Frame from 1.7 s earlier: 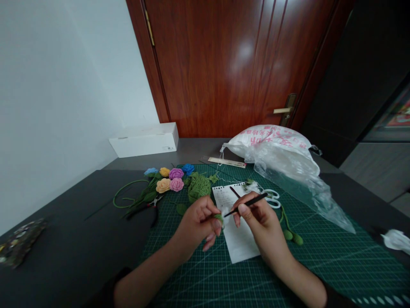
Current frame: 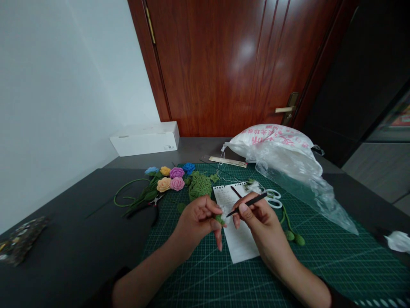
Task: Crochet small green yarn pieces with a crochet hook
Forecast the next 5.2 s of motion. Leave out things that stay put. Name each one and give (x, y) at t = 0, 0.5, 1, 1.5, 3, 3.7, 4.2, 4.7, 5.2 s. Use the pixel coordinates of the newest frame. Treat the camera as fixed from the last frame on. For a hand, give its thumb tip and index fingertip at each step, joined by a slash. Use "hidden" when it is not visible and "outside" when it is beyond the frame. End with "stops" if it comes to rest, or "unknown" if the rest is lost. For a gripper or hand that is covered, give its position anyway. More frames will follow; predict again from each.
black tweezers: (247, 204) (246, 203) (252, 204) (246, 201) (248, 205) (252, 202) (246, 208) (257, 203) (247, 206)
left hand: (225, 225)/(217, 217) (226, 225)/(221, 218) (225, 226)/(221, 220) (225, 226)/(222, 220) (221, 228)/(220, 220) (221, 228)/(220, 223) (218, 230)/(222, 221) (218, 227)/(220, 221) (217, 230)/(222, 226)
right hand: (240, 203)/(240, 212) (236, 205)/(234, 212) (246, 203)/(243, 207) (240, 201)/(238, 210) (238, 205)/(237, 212) (247, 202)/(244, 205) (235, 211)/(233, 218) (249, 204)/(246, 206) (235, 210)/(234, 218)

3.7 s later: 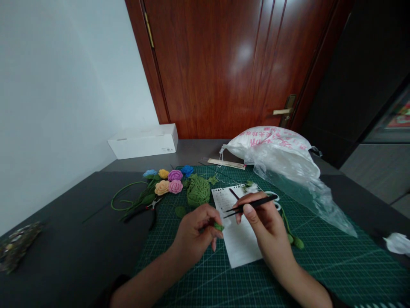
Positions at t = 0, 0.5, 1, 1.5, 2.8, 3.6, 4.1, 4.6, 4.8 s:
black tweezers: (250, 205) (245, 212) (255, 206) (245, 210) (244, 221) (251, 211) (245, 207) (251, 211) (248, 210)
right hand: (245, 205)/(242, 208) (233, 215)/(231, 222) (247, 207)/(244, 209) (234, 214)/(232, 221) (232, 221)/(229, 229) (242, 211)/(237, 217) (238, 210)/(234, 216) (242, 211)/(238, 216) (238, 210)/(235, 219)

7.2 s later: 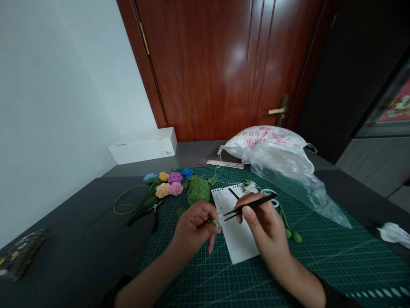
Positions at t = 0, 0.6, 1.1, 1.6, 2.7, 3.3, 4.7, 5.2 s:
black tweezers: (250, 205) (242, 207) (253, 200) (247, 207) (248, 209) (246, 218) (246, 204) (246, 218)
right hand: (244, 209)/(240, 210) (234, 209)/(234, 219) (245, 202)/(241, 205) (238, 208)/(235, 214) (239, 210)/(234, 215) (240, 218)/(234, 220) (243, 204)/(239, 209) (235, 219)/(230, 226)

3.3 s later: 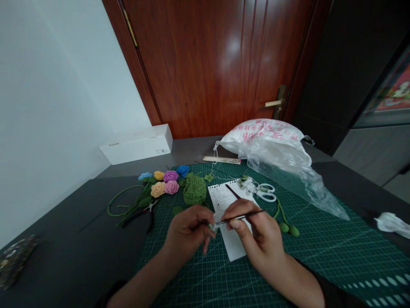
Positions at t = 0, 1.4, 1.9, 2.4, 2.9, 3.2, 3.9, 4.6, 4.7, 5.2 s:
black tweezers: (242, 216) (242, 202) (241, 217) (241, 203) (241, 211) (238, 201) (239, 204) (232, 206) (228, 211) (233, 204)
small green crochet bud with white stuffing: (213, 227) (212, 227) (213, 227) (212, 222) (213, 222) (213, 224) (214, 218) (216, 216) (216, 217) (214, 214)
left hand: (214, 231)/(212, 227) (211, 229)/(211, 230) (214, 229)/(212, 230) (215, 227)/(211, 221) (216, 228)/(212, 219) (216, 230)/(213, 217) (215, 220)/(212, 213) (215, 210)/(215, 211) (217, 210)/(215, 214) (222, 216)/(216, 212)
right hand: (235, 217)/(229, 220) (238, 202)/(234, 207) (229, 218)/(225, 226) (234, 205)/(230, 209) (232, 212)/(228, 219) (230, 201)/(230, 211) (230, 207)/(227, 211) (218, 218)/(222, 207) (214, 224)/(220, 210) (218, 206)/(224, 213)

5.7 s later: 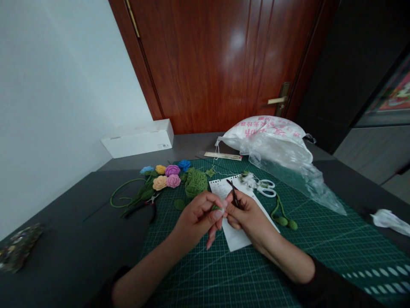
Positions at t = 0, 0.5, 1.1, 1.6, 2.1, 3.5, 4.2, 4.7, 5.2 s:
black tweezers: (235, 198) (238, 206) (238, 204) (241, 198) (245, 191) (238, 202) (249, 200) (247, 205) (241, 207)
small green crochet bud with white stuffing: (217, 208) (214, 209) (215, 211) (215, 212) (218, 216) (219, 225) (211, 205) (213, 207) (215, 214)
left hand: (223, 211)/(221, 208) (220, 212)/(216, 209) (221, 217)/(217, 211) (224, 219)/(218, 214) (225, 223)/(217, 217) (225, 227)/(216, 223) (215, 206)/(210, 203) (216, 209)/(212, 205) (217, 214)/(210, 212)
right hand: (221, 200)/(228, 206) (221, 209)/(221, 213) (220, 209)/(220, 213) (227, 202)/(226, 202) (241, 192)/(239, 194) (224, 207)/(230, 211) (234, 199)/(236, 204) (231, 204)/(234, 210) (223, 210)/(231, 218)

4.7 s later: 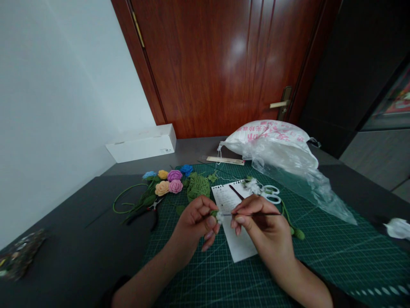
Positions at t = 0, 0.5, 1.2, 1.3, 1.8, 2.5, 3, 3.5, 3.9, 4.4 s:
black tweezers: (252, 214) (245, 216) (248, 225) (249, 224) (243, 215) (249, 212) (253, 215) (253, 231) (249, 228) (254, 208)
small green crochet bud with white stuffing: (216, 216) (218, 222) (214, 214) (215, 214) (216, 223) (214, 214) (217, 216) (216, 219) (218, 228) (216, 216)
left hand: (219, 217)/(215, 213) (221, 223)/(213, 220) (218, 216)/(212, 212) (219, 218)/(213, 213) (221, 225)/(210, 222) (219, 220)/(209, 214) (221, 222)/(210, 217) (220, 223)/(210, 219) (222, 232)/(209, 225) (219, 218)/(209, 215)
right hand: (235, 213)/(238, 220) (226, 219)/(235, 227) (231, 222)/(233, 226) (230, 221)/(233, 228) (228, 215)/(235, 222) (238, 211)/(241, 211) (238, 211)/(242, 218) (234, 224)/(233, 232) (228, 227)/(231, 239) (244, 208)/(243, 212)

